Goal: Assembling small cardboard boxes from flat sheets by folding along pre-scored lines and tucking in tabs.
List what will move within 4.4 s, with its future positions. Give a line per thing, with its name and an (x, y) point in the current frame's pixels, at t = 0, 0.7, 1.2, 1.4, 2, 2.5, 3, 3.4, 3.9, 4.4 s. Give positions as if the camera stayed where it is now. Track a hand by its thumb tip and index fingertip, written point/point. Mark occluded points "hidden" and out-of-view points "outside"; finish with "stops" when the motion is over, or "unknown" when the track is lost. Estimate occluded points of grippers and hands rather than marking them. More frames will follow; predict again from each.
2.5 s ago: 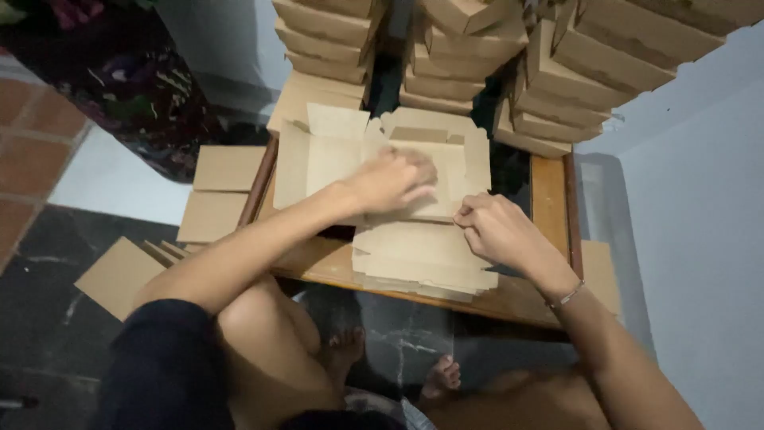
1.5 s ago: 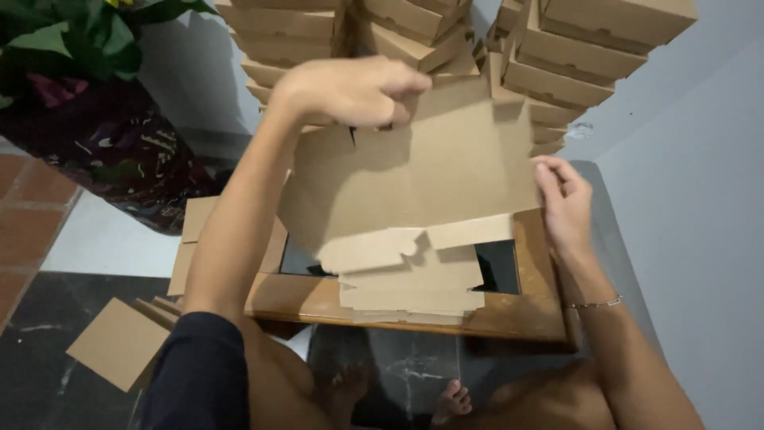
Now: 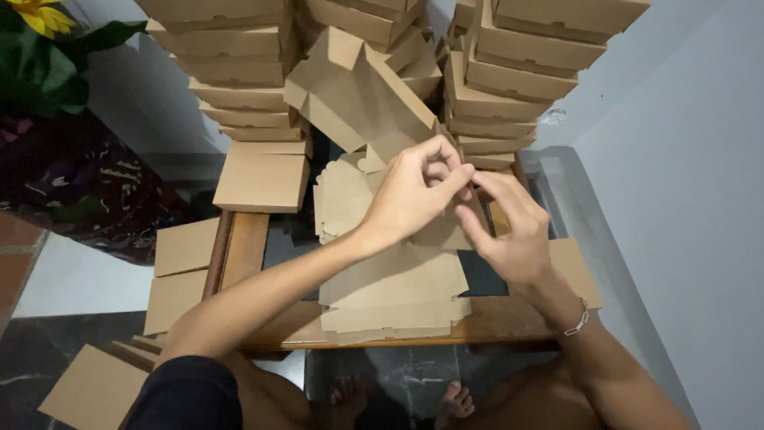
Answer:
brown cardboard box blank with folding flaps: (388, 134) (410, 165) (391, 182) (389, 172) (394, 168) (397, 170) (397, 169) (404, 165) (411, 177) (404, 171)
left hand: (474, 168)/(461, 177) (437, 159)/(447, 159) (450, 198)/(439, 178) (439, 190)/(433, 172) (447, 201)/(438, 185) (450, 198)/(446, 194) (451, 203)/(443, 193) (445, 192)/(437, 180) (443, 202)/(443, 182) (431, 184)/(461, 189)
right hand: (458, 204)/(470, 175) (480, 239)/(476, 188) (468, 228)/(462, 198) (469, 228)/(465, 195) (465, 208)/(476, 196) (464, 203)/(480, 197) (467, 198)/(486, 197) (475, 195)/(494, 171) (490, 211)/(471, 153) (469, 219)/(460, 160)

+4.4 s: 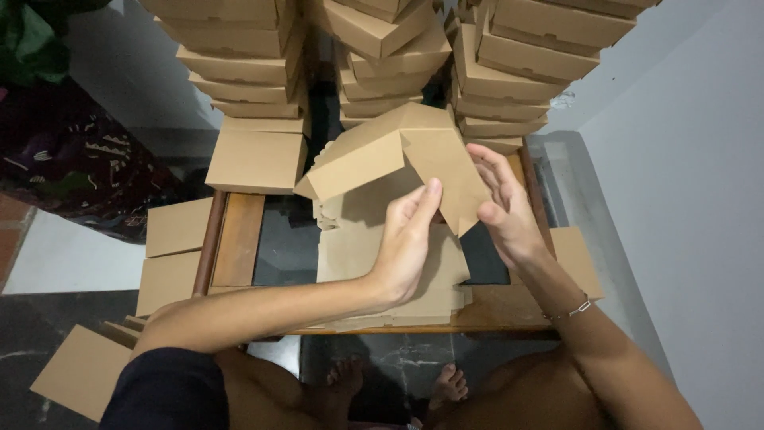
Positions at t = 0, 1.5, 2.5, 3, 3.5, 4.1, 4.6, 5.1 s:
brown cardboard box blank with folding flaps: (412, 155) (409, 166) (404, 161) (403, 223) (400, 216) stops
left hand: (442, 170)/(474, 177) (445, 171)/(454, 174) (457, 165)/(464, 187) (492, 301)/(489, 227) (474, 246)/(482, 229) (449, 194)/(462, 196) (449, 190)/(456, 189) (460, 196)/(466, 197)
right hand: (481, 209)/(470, 144) (458, 208)/(470, 188) (459, 214)/(469, 172) (507, 154)/(491, 155) (514, 153)/(491, 150) (490, 172)/(488, 169) (508, 162)/(506, 173) (467, 189)/(481, 185)

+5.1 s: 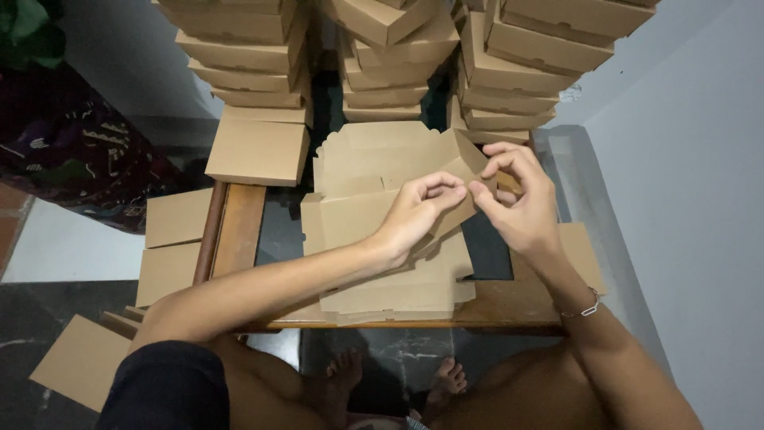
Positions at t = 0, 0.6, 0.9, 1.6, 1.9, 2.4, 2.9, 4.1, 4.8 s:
left hand: (465, 188)/(471, 189) (460, 182)/(467, 184) (460, 181)/(467, 183) (457, 179)/(465, 181) (459, 174)/(467, 156) (463, 178)/(471, 160) (470, 177)/(476, 161) (470, 196)/(487, 182) (474, 190)/(480, 183)
right hand: (472, 181)/(487, 178) (470, 183)/(484, 164) (472, 187)/(485, 166) (474, 185)/(493, 158) (470, 184)/(484, 147) (483, 173)/(485, 144) (480, 177)/(486, 144) (475, 183)/(477, 166) (481, 184)/(486, 176)

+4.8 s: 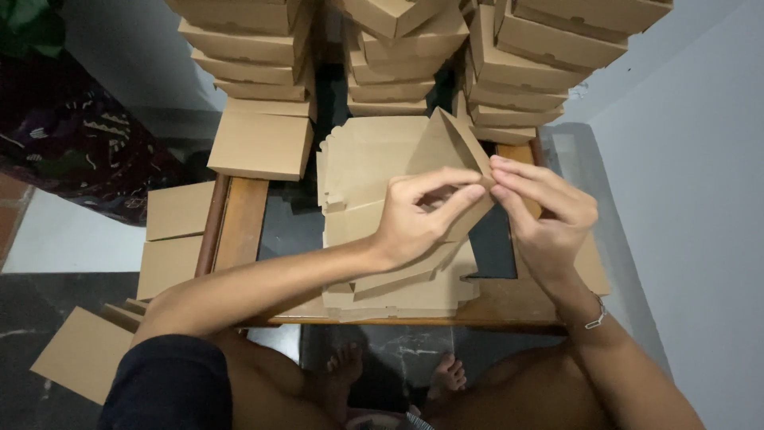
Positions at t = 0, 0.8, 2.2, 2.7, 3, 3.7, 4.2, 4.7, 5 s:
brown cardboard box blank with folding flaps: (408, 209) (402, 214) (401, 212) (402, 216) (401, 200) (416, 141) (411, 131) (428, 140) (439, 123)
left hand: (481, 188)/(488, 181) (481, 185)/(493, 177) (453, 146)/(447, 182) (476, 165)/(438, 191) (447, 125)/(448, 124) (445, 163)/(437, 135) (432, 164)/(421, 137) (455, 157)/(446, 129) (469, 148)/(463, 123)
right hand: (488, 182)/(494, 173) (484, 177)/(485, 169) (487, 184)/(490, 155) (481, 183)/(489, 147) (430, 227)/(426, 206) (455, 184)/(462, 170) (449, 175)/(456, 161) (469, 174)/(481, 157) (485, 151)/(502, 143)

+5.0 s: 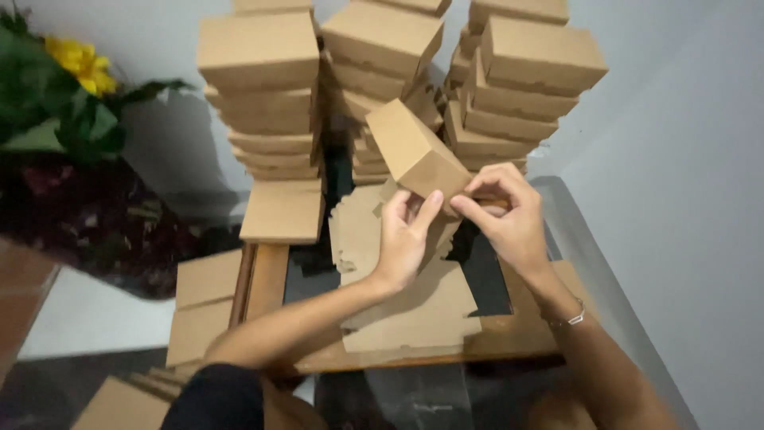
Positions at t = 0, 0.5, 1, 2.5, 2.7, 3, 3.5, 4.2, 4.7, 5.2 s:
brown cardboard box blank with folding flaps: (418, 173) (432, 168) (431, 169) (437, 185) (441, 186) (443, 188) (445, 185) (445, 180) stops
left hand: (443, 194)/(439, 172) (453, 186)/(454, 174) (450, 190)/(451, 178) (431, 175)/(447, 176) (432, 178)/(450, 182) (436, 180)/(448, 200) (459, 202)/(461, 212) (441, 176)/(446, 189) (437, 192)/(439, 202) (445, 181)/(442, 198)
right hand: (456, 196)/(470, 189) (468, 195)/(482, 191) (469, 193)/(482, 193) (484, 193)/(472, 156) (489, 202)/(474, 151) (485, 211)/(477, 149) (472, 208)/(493, 151) (453, 225)/(495, 144) (455, 229)/(498, 145) (462, 223)/(497, 146)

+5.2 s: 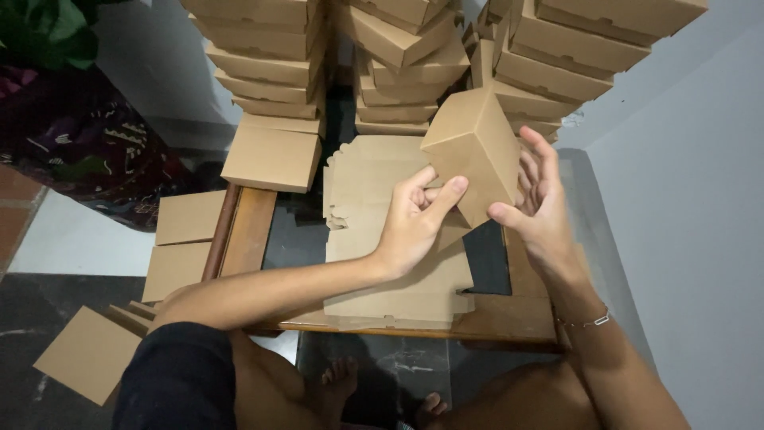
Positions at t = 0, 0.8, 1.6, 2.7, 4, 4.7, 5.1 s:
brown cardboard box blank with folding flaps: (468, 161) (466, 162) (436, 161) (448, 168) (454, 185) (450, 200) (443, 196)
left hand: (473, 165)/(469, 184) (485, 231)/(486, 229) (493, 201)/(478, 184) (467, 205)/(473, 197) (483, 216)/(486, 202) (470, 199)/(487, 195) (472, 203)/(480, 186)
right hand: (484, 211)/(524, 130) (628, 177)/(544, 119) (464, 205)/(485, 149) (487, 190)/(484, 166) (502, 185)/(500, 188) (472, 200)/(477, 189) (478, 193)/(477, 173)

